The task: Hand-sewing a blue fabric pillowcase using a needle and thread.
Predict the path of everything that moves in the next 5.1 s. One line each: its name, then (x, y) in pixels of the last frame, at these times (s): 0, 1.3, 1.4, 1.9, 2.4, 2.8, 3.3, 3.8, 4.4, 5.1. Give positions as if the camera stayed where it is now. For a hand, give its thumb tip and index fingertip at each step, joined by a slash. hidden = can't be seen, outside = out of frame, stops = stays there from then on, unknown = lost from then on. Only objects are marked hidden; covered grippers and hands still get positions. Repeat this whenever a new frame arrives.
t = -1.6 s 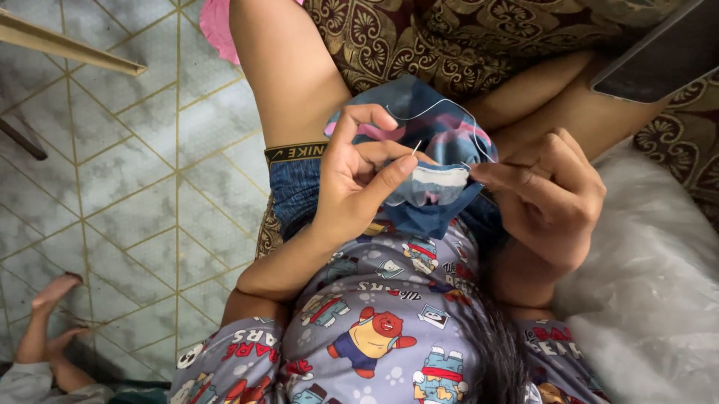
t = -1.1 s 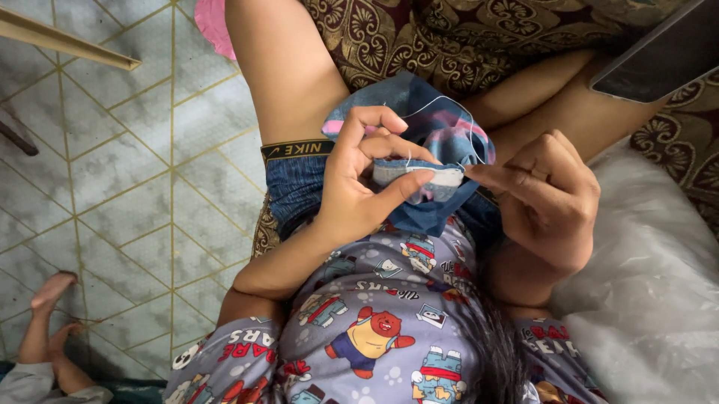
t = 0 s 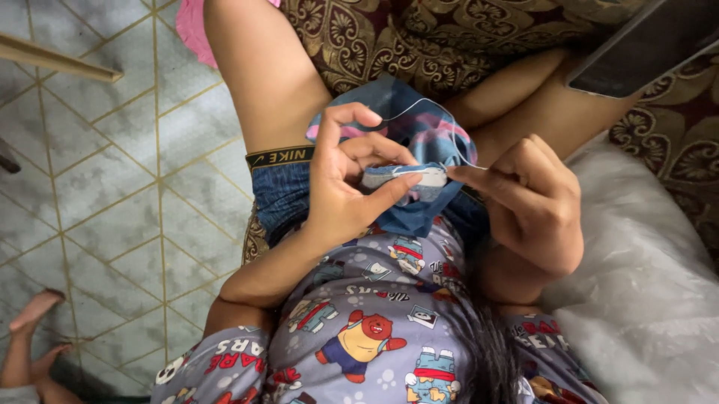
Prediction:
blue patterned fabric pillowcase: (404, 155) (428, 147) (424, 148) (404, 155) (400, 156) (398, 157) (398, 157) (399, 157) (411, 166) (429, 156)
sewing needle with white thread: (443, 169) (456, 170) (452, 172) (452, 183) (450, 182) (447, 181) (450, 183) (450, 188) (464, 199) (476, 168)
left hand: (418, 176)/(374, 131) (421, 164)/(383, 126) (421, 165)/(379, 125) (418, 183)/(391, 127) (415, 182)/(390, 126) (415, 182)/(390, 126) (417, 183)/(385, 123) (418, 187)/(391, 129) (434, 200)/(432, 139) (441, 181)/(426, 135)
right hand: (481, 173)/(454, 169) (489, 173)/(466, 171) (462, 178)/(463, 170) (467, 178)/(463, 176) (471, 179)/(457, 177) (470, 180)/(457, 178) (471, 185)/(459, 177) (468, 188)/(461, 182) (484, 194)/(475, 194) (494, 172)/(482, 166)

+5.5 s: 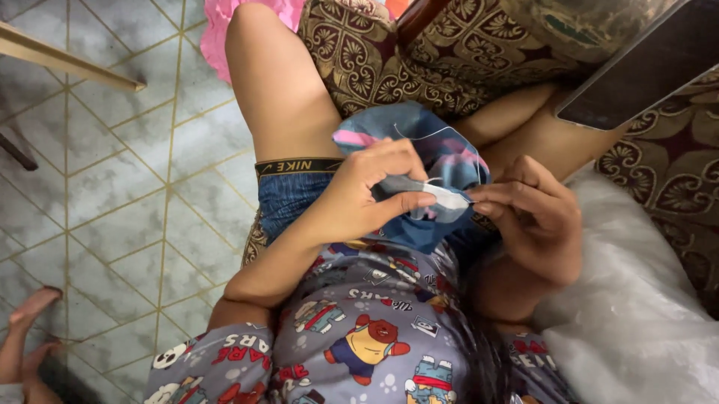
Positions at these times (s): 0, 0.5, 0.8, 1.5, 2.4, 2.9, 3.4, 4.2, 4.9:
blue patterned fabric pillowcase: (418, 172) (398, 173) (405, 170) (404, 170) (420, 159) (417, 169) (429, 174) (462, 182) (486, 176)
sewing needle with white thread: (465, 196) (462, 192) (460, 193) (458, 195) (455, 190) (458, 196) (469, 202) (493, 223) (519, 210)
left hand: (437, 198)/(424, 196) (427, 187)/(406, 176) (429, 186)/(400, 159) (426, 185)/(395, 140) (440, 185)/(442, 165) (437, 192)/(424, 137) (438, 196)/(428, 141) (464, 218)/(470, 159) (502, 199)/(494, 146)
right hand: (480, 199)/(471, 192) (457, 200)/(487, 191) (465, 197)/(469, 195) (470, 203)/(469, 194) (466, 191)/(473, 161) (473, 202)/(464, 195) (487, 207)/(471, 201) (506, 230)/(498, 223) (524, 214)/(527, 211)

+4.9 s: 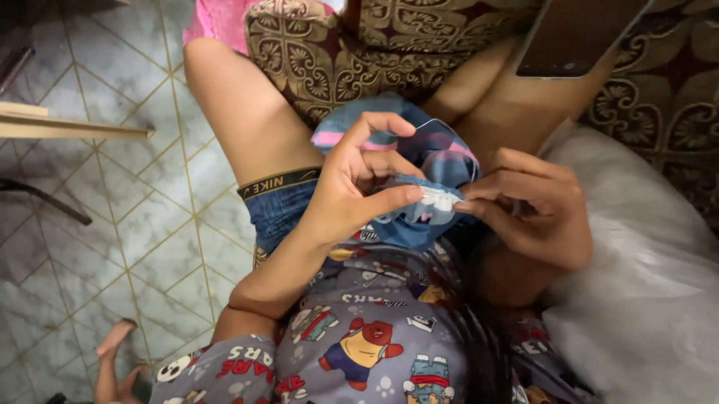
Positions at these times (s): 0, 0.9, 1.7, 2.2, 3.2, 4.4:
blue patterned fabric pillowcase: (407, 171) (383, 171) (385, 177) (380, 172) (366, 181) (366, 177)
sewing needle with white thread: (453, 199) (445, 203) (442, 205) (431, 203) (420, 205) (412, 217)
left hand: (422, 194)/(408, 137) (398, 202)/(379, 139) (396, 206)/(362, 125) (399, 199)/(372, 132) (388, 213)/(369, 130) (388, 224)/(386, 146)
right hand: (458, 203)/(462, 198) (452, 206)/(453, 204) (445, 212)/(452, 212) (443, 202)/(444, 205) (428, 209)/(424, 198) (448, 216)/(420, 214)

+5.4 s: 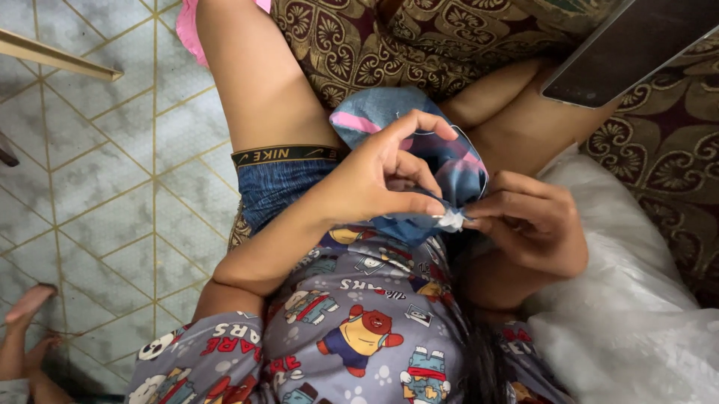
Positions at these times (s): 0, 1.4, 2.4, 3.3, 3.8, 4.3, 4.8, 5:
sewing needle with white thread: (460, 213) (465, 207) (464, 189) (465, 201) (465, 206) (466, 212) (470, 208) (469, 206)
left hand: (443, 214)/(448, 143) (438, 205)/(438, 124) (434, 187)/(435, 116) (444, 193)/(442, 126) (445, 195)/(444, 133) (452, 210)/(452, 139) (440, 200)/(436, 120) (437, 198)/(430, 120)
right hand: (472, 219)/(466, 215) (483, 217)/(472, 206) (474, 198)/(470, 191) (482, 214)/(470, 200) (492, 219)/(470, 205) (480, 222)/(474, 219) (484, 219)/(477, 210) (483, 220)/(474, 208)

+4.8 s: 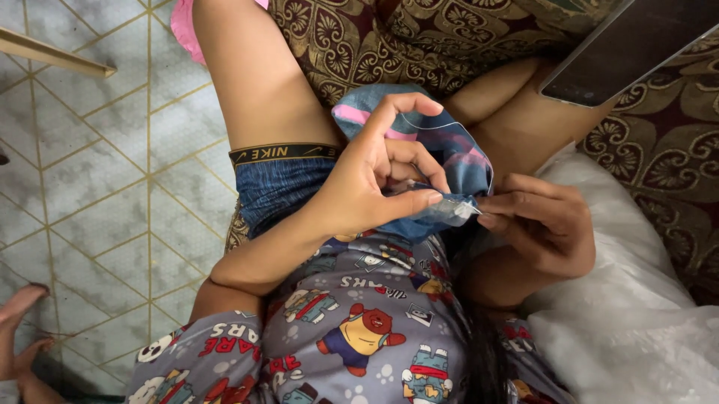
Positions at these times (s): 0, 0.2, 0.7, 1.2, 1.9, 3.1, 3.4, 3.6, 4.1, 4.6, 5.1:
blue patterned fabric pillowcase: (420, 159) (420, 158) (430, 155) (443, 146) (448, 149) (411, 157) (407, 158) (407, 159) (383, 161) (322, 146) (306, 153)
sewing needle with white thread: (471, 205) (469, 204) (468, 194) (460, 167) (431, 162) (395, 145) (383, 140) (384, 151) (327, 135) (223, 108) (201, 118)
left hand: (442, 198)/(437, 118) (438, 196)/(432, 118) (444, 188)/(442, 121) (456, 182)/(466, 157) (442, 170)/(440, 166) (412, 153)/(405, 151) (401, 147)/(393, 146) (403, 161)/(397, 160) (349, 145)/(345, 142) (222, 109)/(226, 107) (208, 132)/(217, 131)
right hand: (485, 216)/(478, 207) (483, 218)/(475, 206) (482, 207)/(474, 197) (474, 179)/(477, 186) (462, 177)/(467, 179) (443, 188)/(442, 182) (493, 142)/(483, 130) (474, 135)/(463, 122) (511, 137)/(505, 141) (470, 166)/(463, 159) (492, 132)/(502, 135)

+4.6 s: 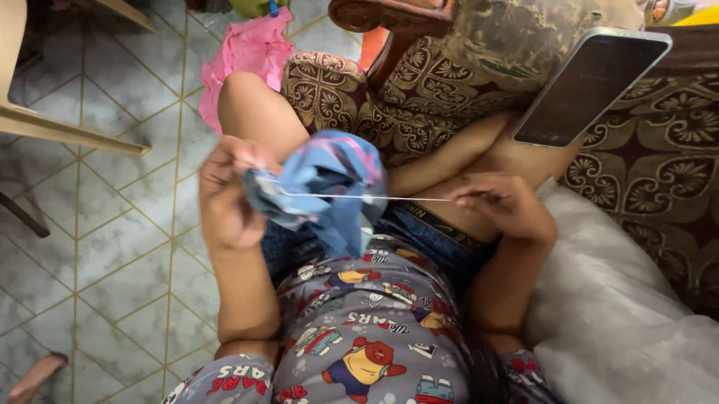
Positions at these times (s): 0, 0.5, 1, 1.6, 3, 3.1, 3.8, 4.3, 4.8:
blue patterned fabric pillowcase: (324, 189) (310, 194) (356, 203) (374, 195) (405, 195) (410, 191) (411, 194) (382, 227) (361, 196)
sewing needle with white thread: (245, 164) (228, 172) (345, 193) (301, 157) hidden hidden hidden hidden hidden
left hand: (244, 164)/(247, 163) (233, 182)/(240, 181) (361, 201)/(357, 199) (316, 157)/(312, 157) (392, 188)/(354, 133) (397, 176)/(374, 127) (383, 201)/(360, 150) (412, 221)/(434, 176) (444, 222)/(496, 138)
right hand: (455, 199)/(447, 194) (474, 170)/(482, 172) (390, 235)/(389, 232) (416, 213)/(424, 214) (471, 213)/(473, 212) (479, 206)/(478, 204) (480, 208)/(483, 207) (438, 235)/(437, 231) (428, 203)/(447, 198)

